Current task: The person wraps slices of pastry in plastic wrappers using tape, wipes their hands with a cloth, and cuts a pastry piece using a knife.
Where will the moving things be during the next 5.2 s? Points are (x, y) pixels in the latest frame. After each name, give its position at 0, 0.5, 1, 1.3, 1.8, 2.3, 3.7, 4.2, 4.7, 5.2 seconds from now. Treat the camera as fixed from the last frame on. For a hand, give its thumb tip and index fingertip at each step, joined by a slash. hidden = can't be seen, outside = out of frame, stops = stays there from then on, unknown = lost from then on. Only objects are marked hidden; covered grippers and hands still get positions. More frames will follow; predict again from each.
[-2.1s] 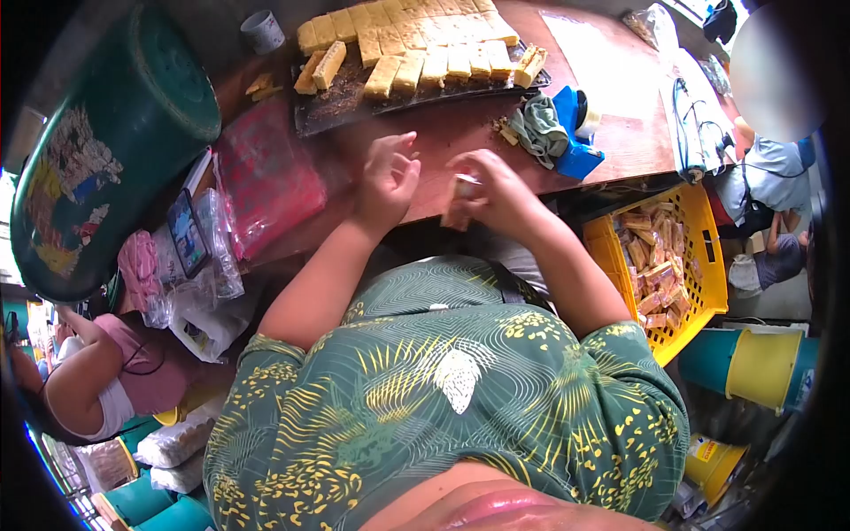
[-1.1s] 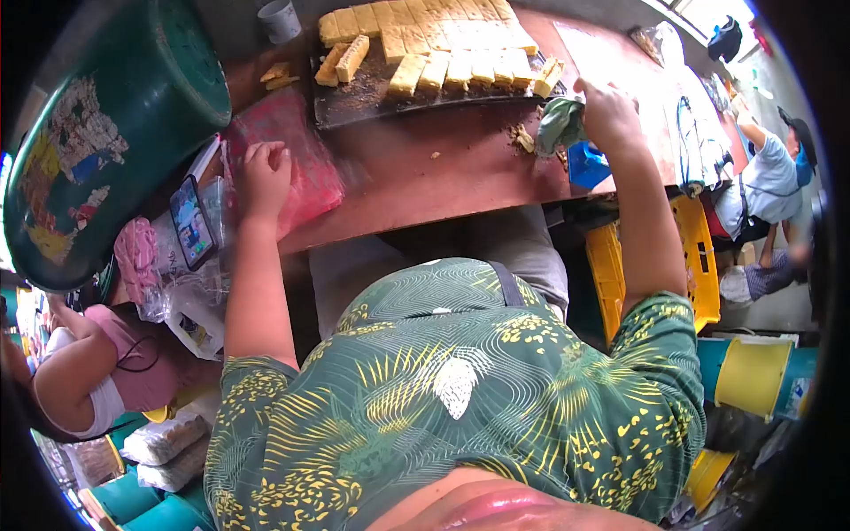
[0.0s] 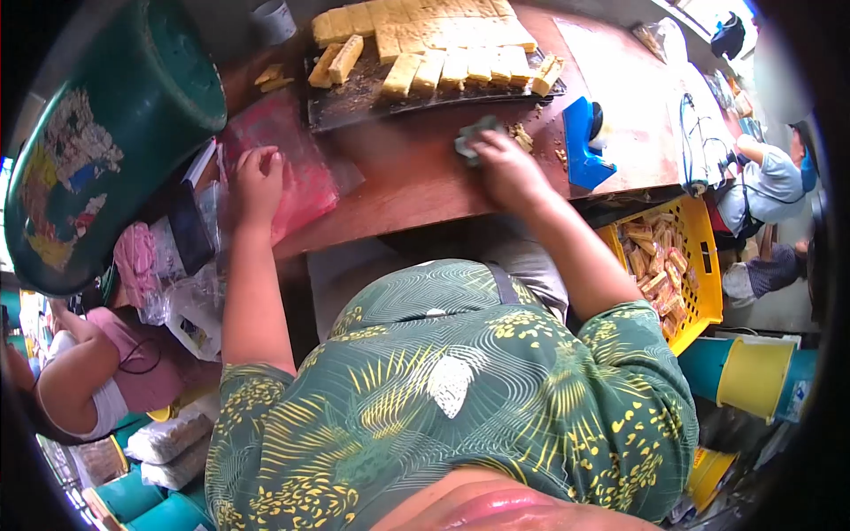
green cloth: (475, 139) (457, 181) (525, 150) (658, 121) (617, 158) (613, 161) (623, 164) stops
yellow pastry slice: (345, 58) (345, 58) (345, 58) (345, 58) (345, 58) (345, 58) (377, 34) (502, 105) (421, 163) (421, 163)
clear red-printed plastic wrapper: hidden hidden hidden hidden hidden hidden (285, 164) (432, 149) (423, 152) (429, 144)
left hand: (275, 158)/(271, 152) (276, 155)/(272, 149) (275, 153)/(272, 148) (273, 155)/(271, 150) (274, 156)/(271, 151) (278, 157)/(273, 153) (285, 168)/(277, 164) (462, 208)/(456, 184) (412, 218)/(379, 174) (404, 201)/(384, 178)
right hand: (487, 165)/(467, 146) (473, 220)/(448, 201) (525, 136)/(521, 124) (683, 99)/(673, 102) (627, 141)/(625, 136) (615, 139)/(616, 144) (378, 43)/(381, 31) (500, 132)/(493, 101) (436, 179)/(429, 138) (442, 202)/(439, 176)

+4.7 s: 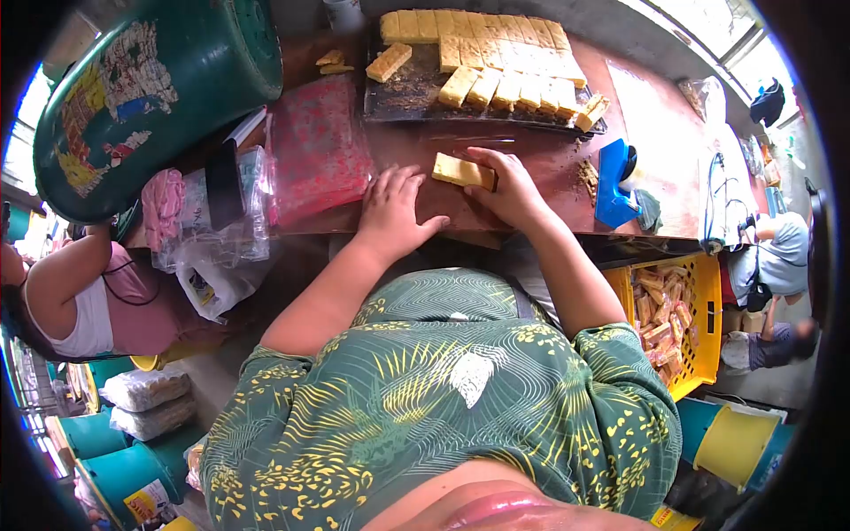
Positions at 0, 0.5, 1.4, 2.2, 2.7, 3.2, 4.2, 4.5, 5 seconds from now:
clear red-printed plastic wrapper: (465, 162) (472, 156) (472, 156) (472, 156) (472, 156) (475, 162) (470, 176) (469, 181) (466, 184)
left hand: (443, 222)/(420, 173) (440, 203)/(425, 178) (449, 177)/(444, 171) (446, 170)/(440, 167) (441, 107)/(439, 78) (448, 149)/(462, 132) (439, 173)/(439, 153) (436, 175)/(443, 173) (430, 182)/(420, 178)
right hand: (473, 190)/(473, 149) (475, 211)/(478, 186) (470, 174)/(477, 150) (468, 183)/(478, 146) (457, 243)/(451, 203) (497, 196)/(500, 190) (503, 177)/(507, 172) (501, 180)/(496, 183) (501, 191)/(510, 186)

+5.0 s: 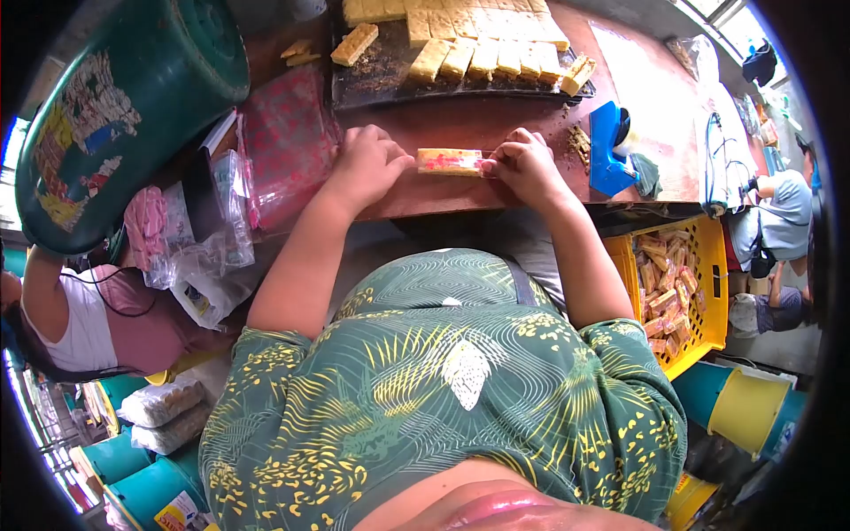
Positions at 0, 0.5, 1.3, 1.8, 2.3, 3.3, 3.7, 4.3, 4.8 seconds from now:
yellow pastry slice: (449, 162) (449, 162) (449, 163) (449, 164) (452, 149) (458, 171) (465, 176) (462, 178) (457, 176)
clear red-printed plastic wrapper: (449, 162) (450, 163) (449, 163) (449, 164) (453, 148) (456, 172) stops
left hand: (409, 164)/(399, 162) (404, 173)/(408, 169) (407, 165)/(404, 168) (409, 174)/(405, 170) (445, 166)/(420, 142) (462, 203)/(459, 143) (461, 205)/(462, 144) (464, 201)/(460, 151) (443, 184)/(452, 154)
right hand: (486, 167)/(496, 160) (495, 177)/(484, 173) (474, 193)/(483, 157) (471, 193)/(483, 155) (461, 200)/(485, 156) (466, 195)/(471, 188) (648, 159)/(648, 155) (624, 189)/(628, 201) (455, 210)/(461, 196)

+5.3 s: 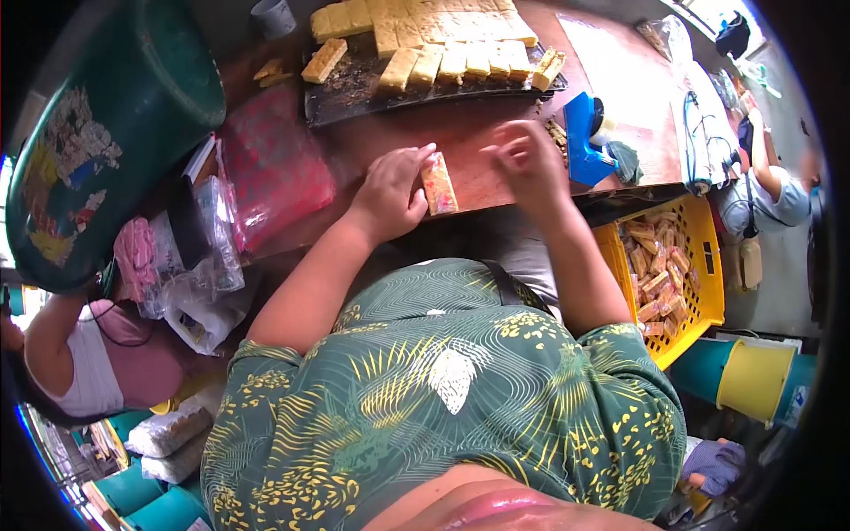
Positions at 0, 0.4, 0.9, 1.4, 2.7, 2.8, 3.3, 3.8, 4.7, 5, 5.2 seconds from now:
yellow pastry slice: (438, 183) (454, 172) (446, 170) (439, 175) (445, 175) (446, 174) (445, 174) (427, 196) (460, 201) (586, 185) (688, 217)
clear red-printed plastic wrapper: (438, 183) (454, 172) (446, 170) (439, 175) (445, 175) (446, 174) (445, 174) (427, 196) (460, 201) (586, 185) (688, 217)
left hand: (416, 189)/(429, 144) (434, 180)/(432, 154) (441, 189)/(431, 161) (443, 194)/(432, 169) (442, 191)/(435, 167) (442, 190)/(434, 166) (444, 194)/(433, 167) (445, 200)/(436, 171) (453, 219)/(450, 185) (447, 198)/(441, 171) (422, 176)/(410, 150)
right hand: (486, 150)/(500, 133) (613, 143)/(602, 147) (606, 170)/(610, 179) (614, 173)/(620, 181) (609, 173)/(601, 181) (603, 175)/(597, 185) (599, 190)/(597, 205) (423, 188)/(438, 181) (477, 220)/(485, 200) (601, 217)/(606, 207) (703, 202)/(718, 195)

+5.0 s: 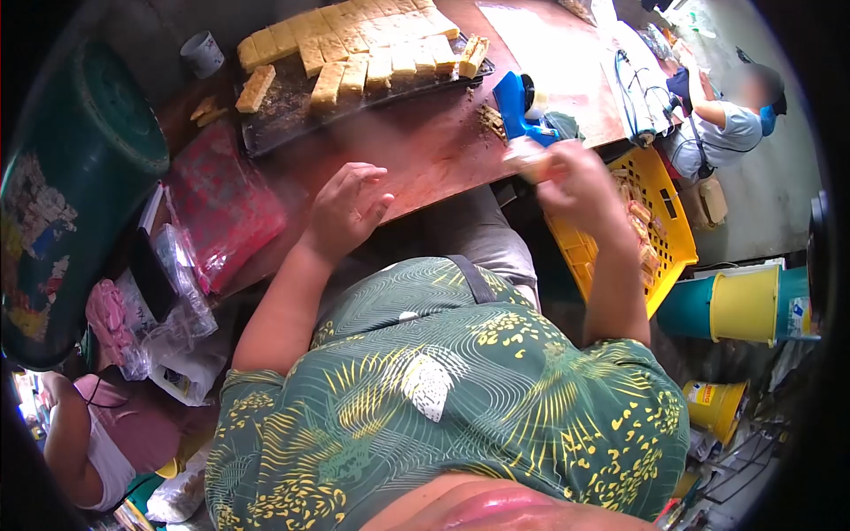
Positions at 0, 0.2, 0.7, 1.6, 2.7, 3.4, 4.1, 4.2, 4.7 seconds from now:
green cloth: (562, 125) (562, 125) (562, 125) (558, 131) (406, 216) (409, 188) (400, 221) (398, 232) (386, 207)
yellow pastry slice: (529, 158) (637, 166) hidden hidden hidden hidden hidden hidden hidden
clear red-printed plastic wrapper: (529, 158) (637, 166) hidden hidden hidden hidden hidden hidden hidden
left hand: (394, 199)/(383, 174) (366, 183)/(349, 160) (248, 177)/(260, 159) (446, 257)/(467, 185) (409, 277)/(447, 204) (398, 269)/(441, 194) (443, 287)/(358, 136) (438, 274)/(352, 136) (427, 288)/(352, 132)
right hand: (549, 185)/(552, 174) (648, 149)/(662, 139) (347, 218)/(327, 175) (529, 132)/(533, 130) (406, 233)/(417, 213) (402, 217)/(417, 193) (402, 198)/(387, 203) (393, 228)/(380, 242) (379, 217)/(375, 207)

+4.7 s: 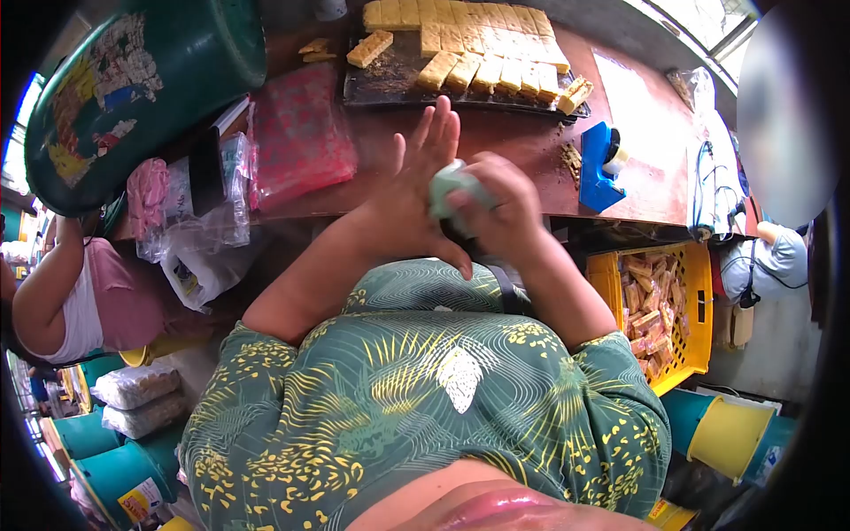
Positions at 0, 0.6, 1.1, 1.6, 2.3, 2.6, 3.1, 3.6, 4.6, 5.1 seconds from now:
green cloth: (456, 192) (436, 225) (442, 243) (448, 170) (466, 185) (525, 158) (642, 194) stops
left hand: (463, 279)/(453, 112) (467, 231)/(463, 98) (456, 226)/(450, 102) (356, 147)/(466, 143) (381, 163)/(495, 179) (381, 162)/(495, 182) (305, 213)/(320, 235) (304, 320)/(308, 306) (317, 323)/(314, 320) (322, 339)/(319, 336)
right hand: (449, 195)/(449, 185) (424, 231)/(422, 234) (429, 246)/(438, 240) (441, 182)/(449, 158) (459, 192)/(467, 176) (521, 157)/(530, 147) (663, 173)/(683, 174) (568, 252)/(564, 249) (537, 317)/(533, 319) (534, 320)/(531, 320)

